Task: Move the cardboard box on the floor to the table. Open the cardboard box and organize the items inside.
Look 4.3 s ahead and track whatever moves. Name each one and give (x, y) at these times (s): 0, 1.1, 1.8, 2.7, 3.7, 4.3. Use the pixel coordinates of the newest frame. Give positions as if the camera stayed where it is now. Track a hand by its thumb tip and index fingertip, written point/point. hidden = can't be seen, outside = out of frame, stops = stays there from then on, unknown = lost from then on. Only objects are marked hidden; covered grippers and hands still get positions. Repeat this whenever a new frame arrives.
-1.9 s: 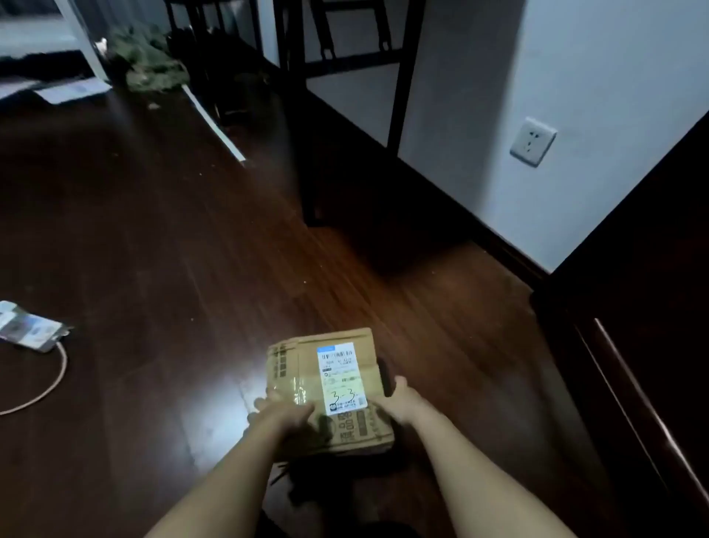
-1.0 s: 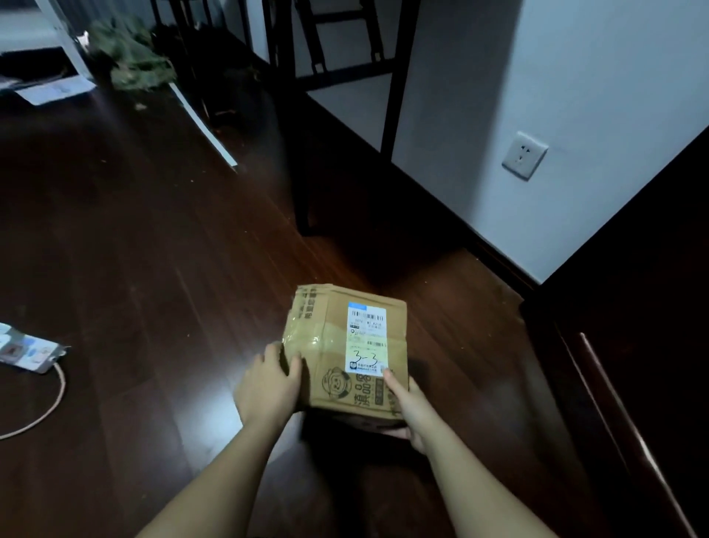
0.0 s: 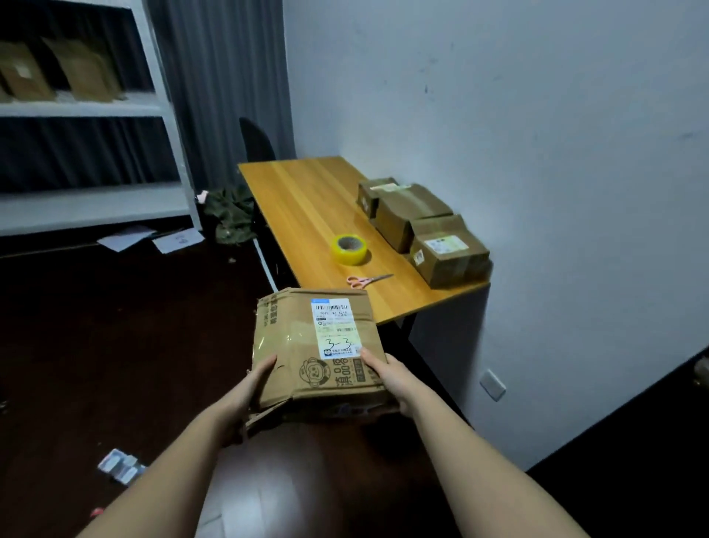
cardboard box with label marked 3-3: (319, 354) (242, 190) (249, 150) (284, 145) (293, 146) (290, 134)
left hand: (283, 351)/(288, 373) (217, 181)/(222, 200) (238, 137)/(242, 157) (278, 138)/(280, 154) (287, 135)/(287, 145) (293, 125)/(300, 128)
right hand: (359, 350)/(360, 358) (263, 185)/(273, 202) (264, 151)/(271, 166) (286, 141)/(300, 165) (297, 156)/(299, 166) (297, 136)/(299, 146)

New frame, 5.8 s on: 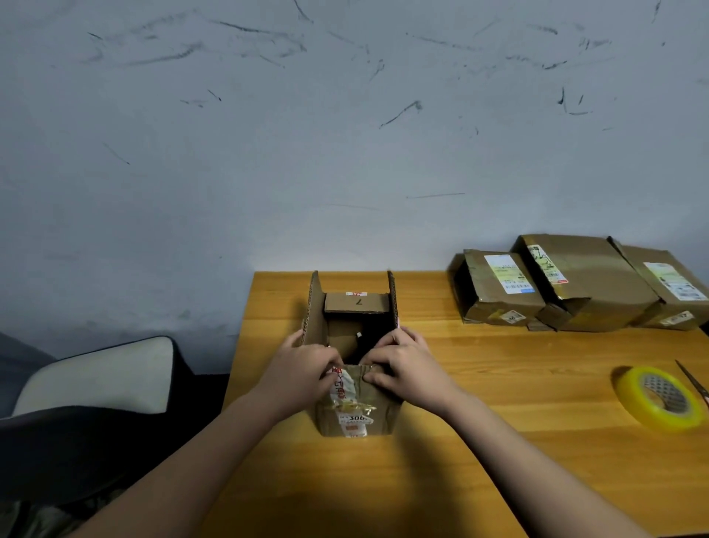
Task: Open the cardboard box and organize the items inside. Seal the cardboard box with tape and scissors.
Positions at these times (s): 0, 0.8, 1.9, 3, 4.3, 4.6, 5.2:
cardboard box with label marked 3-3: (353, 361) (348, 361) (330, 355) stops
yellow roll of packing tape: (660, 398) (660, 398) (660, 398) (668, 395) (505, 402) (443, 427) (418, 440)
pink-handled scissors: (699, 388) (699, 388) (699, 388) outside (587, 388) (512, 407) (481, 439)
left hand: (342, 364)/(346, 359) (339, 364)/(342, 359) (530, 331)/(530, 324) (672, 409)/(659, 394) (523, 436)/(505, 409) (455, 466)/(446, 428) (430, 468)/(426, 444)
right hand: (362, 369)/(356, 355) (353, 377)/(354, 363) (562, 355)/(552, 356) outside (545, 402)/(557, 392) (477, 432)/(496, 417) (456, 458)/(478, 438)

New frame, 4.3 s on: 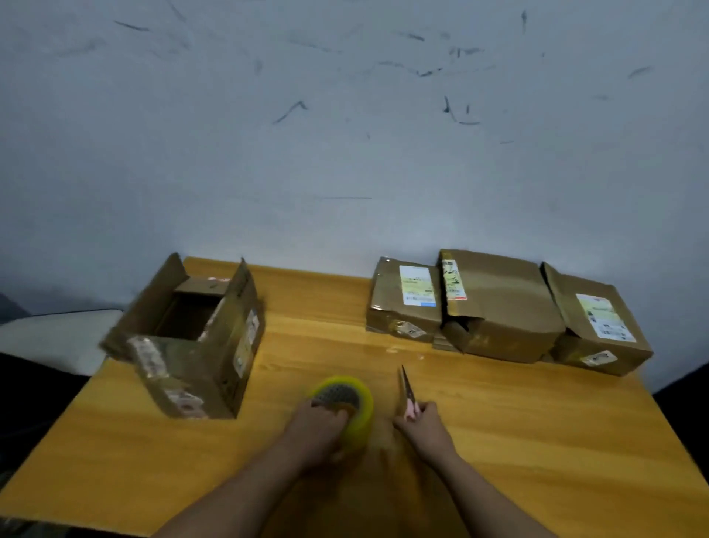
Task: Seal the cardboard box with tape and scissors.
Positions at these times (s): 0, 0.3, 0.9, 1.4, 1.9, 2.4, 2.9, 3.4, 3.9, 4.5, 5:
yellow roll of packing tape: (340, 407) (268, 420) (245, 430) (258, 416) (221, 330) (214, 311) (204, 304) (187, 305) (167, 298) (181, 291) (199, 300)
pink-handled scissors: (409, 402) (310, 405) (283, 435) (253, 442) stops
left hand: (342, 444)/(339, 414) (259, 459)/(272, 422) (240, 457)/(252, 435) (258, 424)/(253, 409) (202, 352)/(232, 315) (201, 314)/(238, 300) (193, 290)/(238, 280) (175, 319)/(210, 293) (167, 285)/(223, 291) (175, 269)/(225, 293) (183, 305)/(227, 286)
right hand: (390, 416)/(414, 410) (301, 431)/(333, 422) (281, 457)/(316, 441) (281, 414)/(293, 391) (227, 303)/(264, 293) (222, 281)/(241, 291) (188, 309)/(271, 257) (205, 269)/(204, 282) (121, 324)/(225, 234) (143, 318)/(239, 236) (194, 290)/(252, 251)

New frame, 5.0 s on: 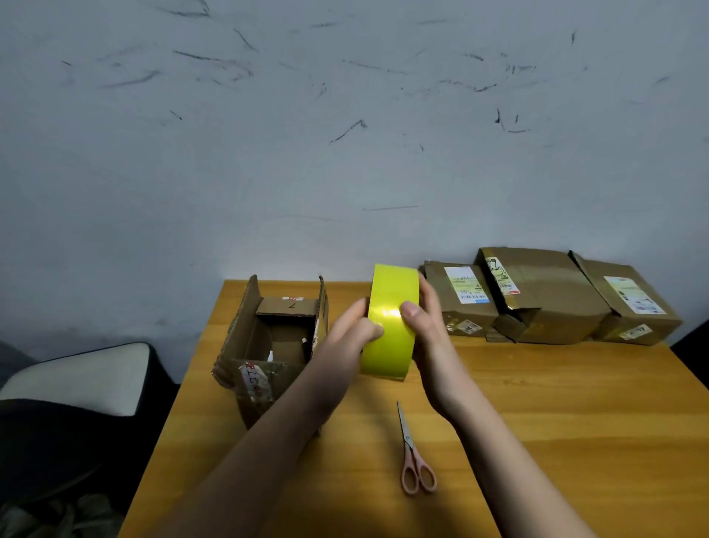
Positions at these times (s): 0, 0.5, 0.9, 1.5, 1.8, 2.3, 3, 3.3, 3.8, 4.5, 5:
yellow roll of packing tape: (390, 322) (392, 310) (369, 319) (370, 319) (381, 315) (375, 314) (380, 318) (381, 320) (397, 311) (398, 309) (390, 315)
left hand: (386, 328)/(402, 305) (381, 346)/(404, 309) (361, 301)/(387, 314) (357, 297)/(389, 317) (376, 324)/(393, 290) (357, 293)/(402, 320) (375, 300)/(397, 292) (361, 295)/(398, 305) (393, 319)/(408, 295) (388, 318)/(418, 288) (381, 290)/(392, 296)
right hand: (397, 313)/(399, 269) (402, 297)/(381, 278) (363, 342)/(399, 263) (362, 329)/(397, 254) (391, 296)/(396, 252) (364, 334)/(406, 252) (380, 316)/(403, 255) (377, 327)/(412, 254) (389, 307)/(416, 246) (403, 299)/(425, 245) (393, 296)/(422, 253)

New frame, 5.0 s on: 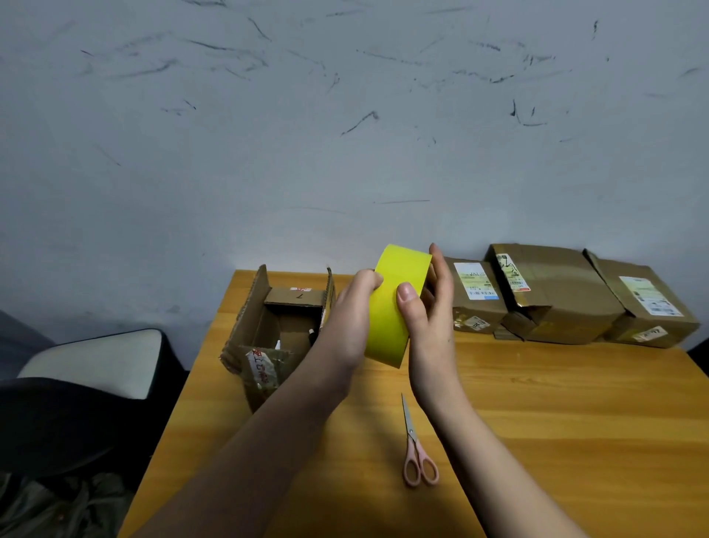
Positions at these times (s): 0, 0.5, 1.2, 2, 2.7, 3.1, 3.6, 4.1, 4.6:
yellow roll of packing tape: (395, 305) (406, 307) (409, 284) (409, 281) (405, 294) (393, 302) (380, 298) (381, 304) (382, 306)
left hand: (386, 279)/(398, 287) (398, 319)/(423, 291) (396, 263)/(408, 260) (394, 258)/(403, 266) (386, 272)/(415, 286) (376, 271)/(407, 289) (372, 273)/(376, 267) (367, 281)/(378, 273) (373, 289)/(374, 271)
right hand: (398, 285)/(429, 244) (431, 260)/(402, 267) (417, 262)/(451, 230) (407, 268)/(458, 222) (407, 279)/(448, 235) (393, 281)/(395, 251) (389, 286)/(385, 279) (389, 293)/(381, 275) (392, 298)/(389, 286)

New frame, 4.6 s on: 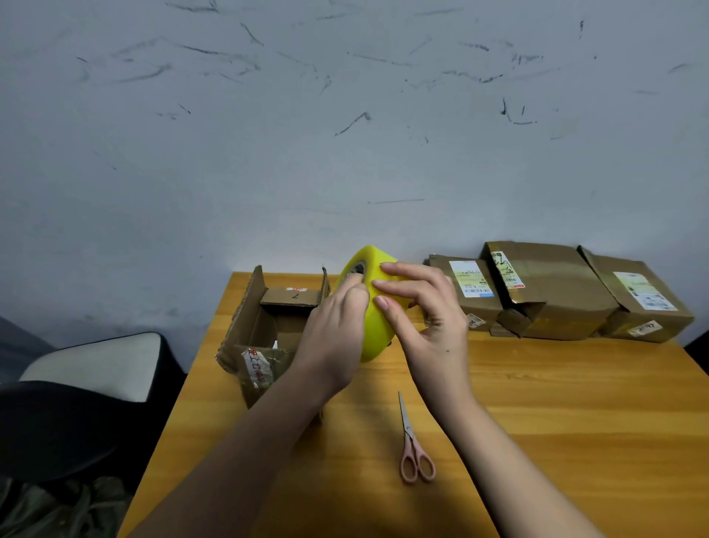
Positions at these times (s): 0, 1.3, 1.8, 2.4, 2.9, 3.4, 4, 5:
yellow roll of packing tape: (371, 302) (365, 314) (362, 326) (371, 334) (371, 333) (366, 351) (355, 355) (354, 410)
left hand: (360, 285)/(365, 269) (359, 284)/(366, 285) unknown
right hand: (381, 294)/(377, 282) (371, 291)/(376, 293) (368, 307)/(372, 289) (393, 285)/(396, 289) (402, 283)/(394, 293) (391, 303)/(403, 296) (389, 309)/(388, 310) (393, 335)/(384, 325)

